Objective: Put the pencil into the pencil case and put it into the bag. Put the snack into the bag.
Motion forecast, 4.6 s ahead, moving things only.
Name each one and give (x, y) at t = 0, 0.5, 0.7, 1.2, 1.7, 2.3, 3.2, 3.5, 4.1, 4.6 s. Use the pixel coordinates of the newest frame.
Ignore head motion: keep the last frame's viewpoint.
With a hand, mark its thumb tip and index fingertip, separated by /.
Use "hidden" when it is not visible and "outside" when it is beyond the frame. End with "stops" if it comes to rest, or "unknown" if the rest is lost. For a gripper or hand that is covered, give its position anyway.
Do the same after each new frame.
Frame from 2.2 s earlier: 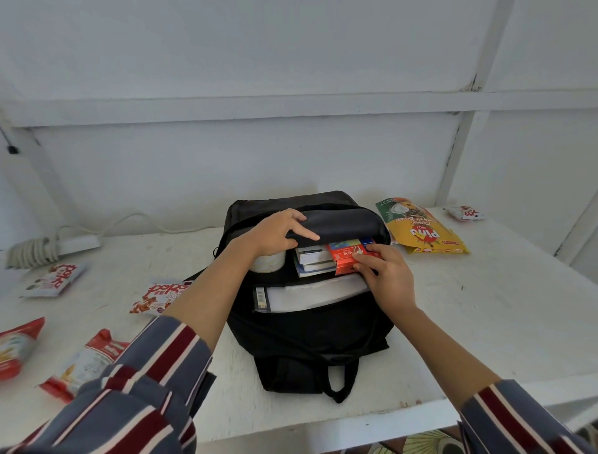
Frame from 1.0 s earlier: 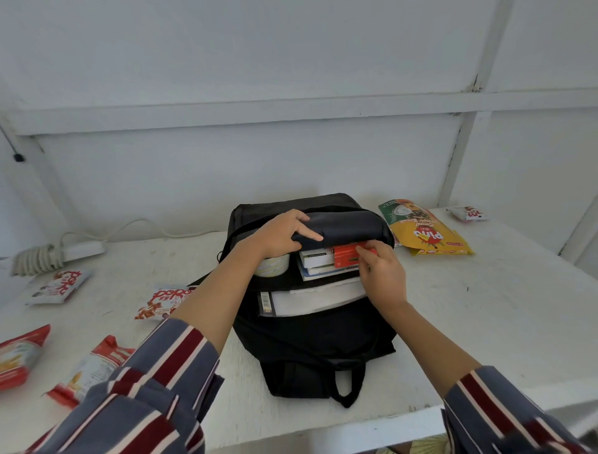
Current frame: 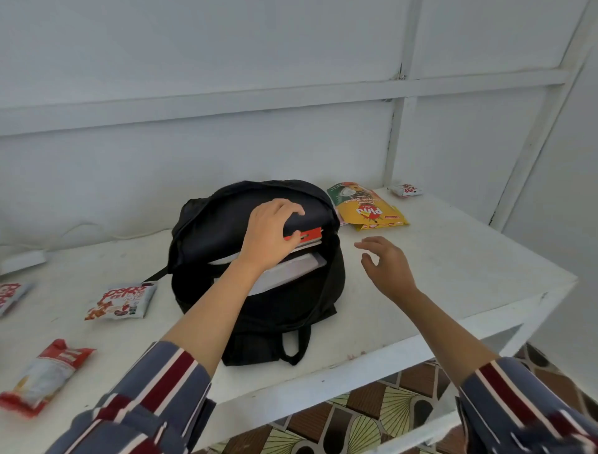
black backpack: (257, 267) (243, 260) (243, 260) (243, 260) (243, 260) (243, 260) (243, 260) (243, 260) (254, 258) (256, 264)
yellow Pina biscuit pouch: (365, 207) (365, 207) (365, 207) (365, 207) (364, 206) (367, 196) (400, 243) (376, 269) (344, 291) (361, 304)
left hand: (296, 230)/(300, 214) (378, 210)/(379, 205) (384, 207)/(381, 189) (361, 198)/(347, 190) (352, 196)/(346, 192) (355, 191)/(348, 180) (381, 236)/(376, 221) (341, 252)/(341, 239) (253, 313)/(264, 297) (233, 235)/(237, 210)
right hand: (366, 254)/(356, 242) (424, 233)/(411, 221) (426, 225)/(415, 211) (396, 196)/(391, 184) (374, 196)/(369, 187) (378, 190)/(374, 177) (409, 238)/(397, 215) (388, 260)/(376, 233) (359, 288)/(344, 255) (386, 289)/(345, 256)

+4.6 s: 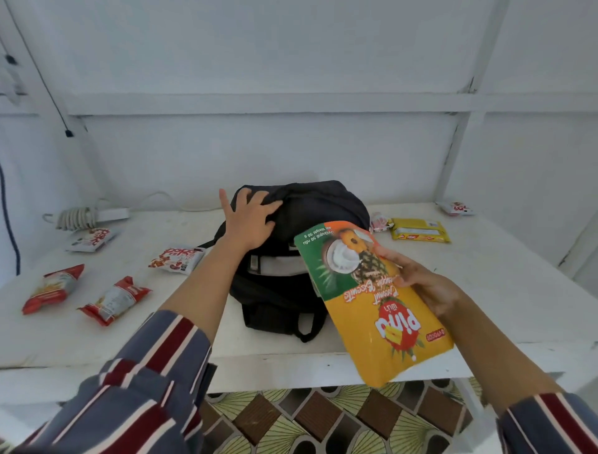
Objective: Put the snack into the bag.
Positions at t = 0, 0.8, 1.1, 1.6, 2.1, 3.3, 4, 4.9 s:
yellow Pina biscuit pouch: (372, 297) (345, 265) (347, 261) (334, 281) (292, 247) (280, 233) (276, 222) (273, 220)
left hand: (272, 217)/(280, 197) (269, 250)/(280, 251) (270, 247)/(285, 232) (275, 204)/(284, 195) (275, 193)/(281, 189) (276, 190)/(281, 188) (277, 188)/(281, 189) (274, 202)/(280, 188)
right hand: (396, 286)/(367, 252) (358, 263)/(347, 238) (359, 259)/(350, 232) (344, 269)/(333, 240) (299, 235)/(300, 216) (276, 266)/(265, 231) (277, 245)/(265, 221) (277, 236)/(264, 219)

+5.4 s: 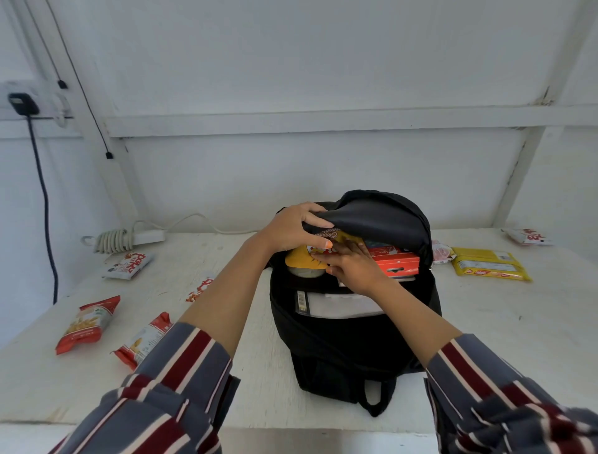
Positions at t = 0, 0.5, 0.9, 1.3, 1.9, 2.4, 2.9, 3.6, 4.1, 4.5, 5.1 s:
black backpack: (353, 296) (354, 298) (352, 295) (351, 295) (346, 274) (354, 258) stops
white power strip with coiled cord: (127, 240) (127, 240) (127, 240) (127, 240) (127, 240) (127, 240) (127, 240) (127, 240) (127, 240) (134, 238) (136, 220)
left hand: (329, 241)/(333, 224) (329, 244)/(333, 228) (328, 245)/(332, 229) (328, 246)/(332, 231) (321, 292)/(331, 283) (299, 350)/(302, 358) (207, 324)/(214, 307) (111, 258)/(115, 236) (113, 247)/(108, 219) (124, 254)/(122, 223) (126, 238)/(130, 211)
right hand: (327, 267)/(311, 249) (325, 265)/(311, 245) (326, 275)/(314, 254) (328, 272)/(317, 250) (348, 322)/(343, 294) (346, 384)/(334, 357) (247, 330)/(237, 307) (153, 248)/(155, 228) (141, 237)/(144, 211) (147, 244)/(148, 216) (149, 225)/(144, 200)

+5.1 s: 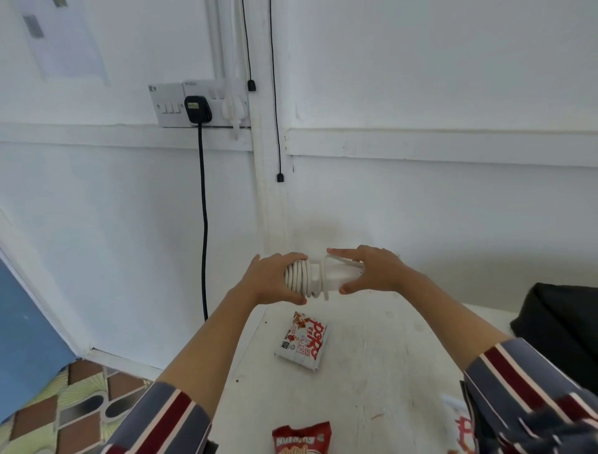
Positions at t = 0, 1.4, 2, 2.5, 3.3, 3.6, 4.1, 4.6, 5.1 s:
white power strip with coiled cord: (318, 275) (503, 302) (532, 300) (530, 294) (530, 293) (531, 296) (541, 294) (546, 303) outside
left hand: (307, 301)/(305, 257) (501, 342)/(470, 263) (511, 334)/(540, 253) (519, 332)/(519, 263) (522, 321)/(494, 267) (527, 329)/(499, 263) (535, 338)/(505, 264) (525, 337)/(507, 269) (595, 351)/(547, 265)
right hand: (337, 287)/(327, 245) (524, 304)/(519, 272) (551, 309)/(534, 269) (547, 294)/(563, 271) (565, 289)/(589, 262) (572, 287)/(593, 257) (584, 292)/(571, 253) (582, 269)/(564, 265) (566, 263)/outside

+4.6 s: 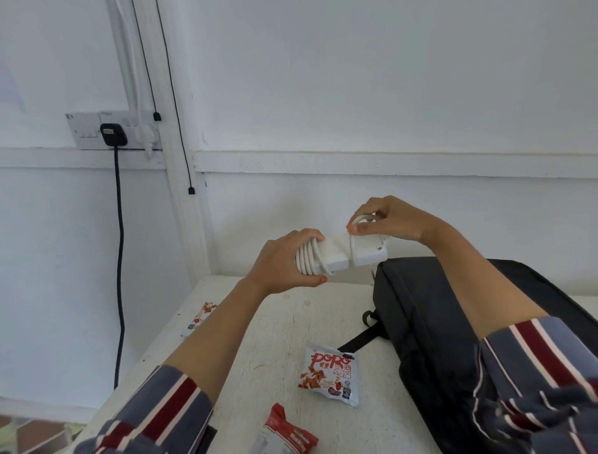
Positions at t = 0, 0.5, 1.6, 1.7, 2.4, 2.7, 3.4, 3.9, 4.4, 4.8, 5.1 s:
white power strip with coiled cord: (336, 254) (360, 254) (370, 239) (372, 235) (415, 197) (381, 209) (487, 205) outside outside outside outside
left hand: (328, 278)/(322, 238) (356, 277)/(343, 233) (372, 262)/(362, 226) (372, 255)/(362, 221) (432, 220)/(410, 183) (405, 227)/(381, 194) (504, 227)/(483, 189) outside outside outside outside
right hand: (348, 229)/(345, 230) (340, 227)/(360, 237) unknown

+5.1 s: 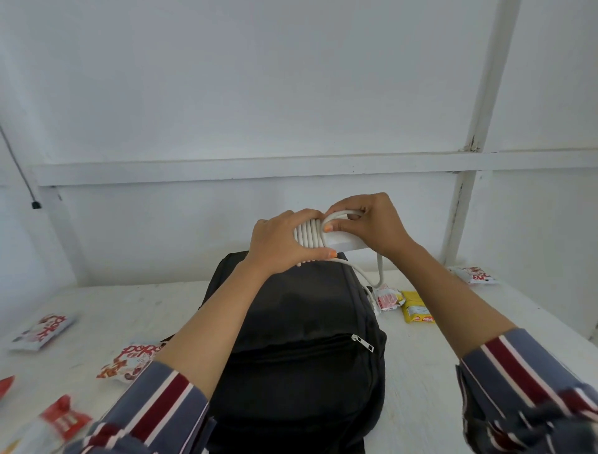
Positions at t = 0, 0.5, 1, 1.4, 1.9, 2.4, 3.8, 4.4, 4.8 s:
white power strip with coiled cord: (327, 234) (305, 208) (322, 229) (328, 227) (309, 199) (305, 216) (328, 229) (304, 190) (283, 190)
left hand: (337, 251)/(321, 216) (305, 228)/(297, 195) (316, 250)/(317, 209) (320, 243)/(327, 199) (308, 214)/(299, 183) (305, 231)/(296, 197) (326, 248)/(322, 205) (306, 206)/(288, 170) (287, 205)/(266, 176)
right hand: (322, 222)/(322, 216) (348, 245)/(356, 247) (341, 199)/(337, 195) (326, 224)/(343, 232) (339, 243)/(329, 253) (321, 248)/(316, 247) unknown

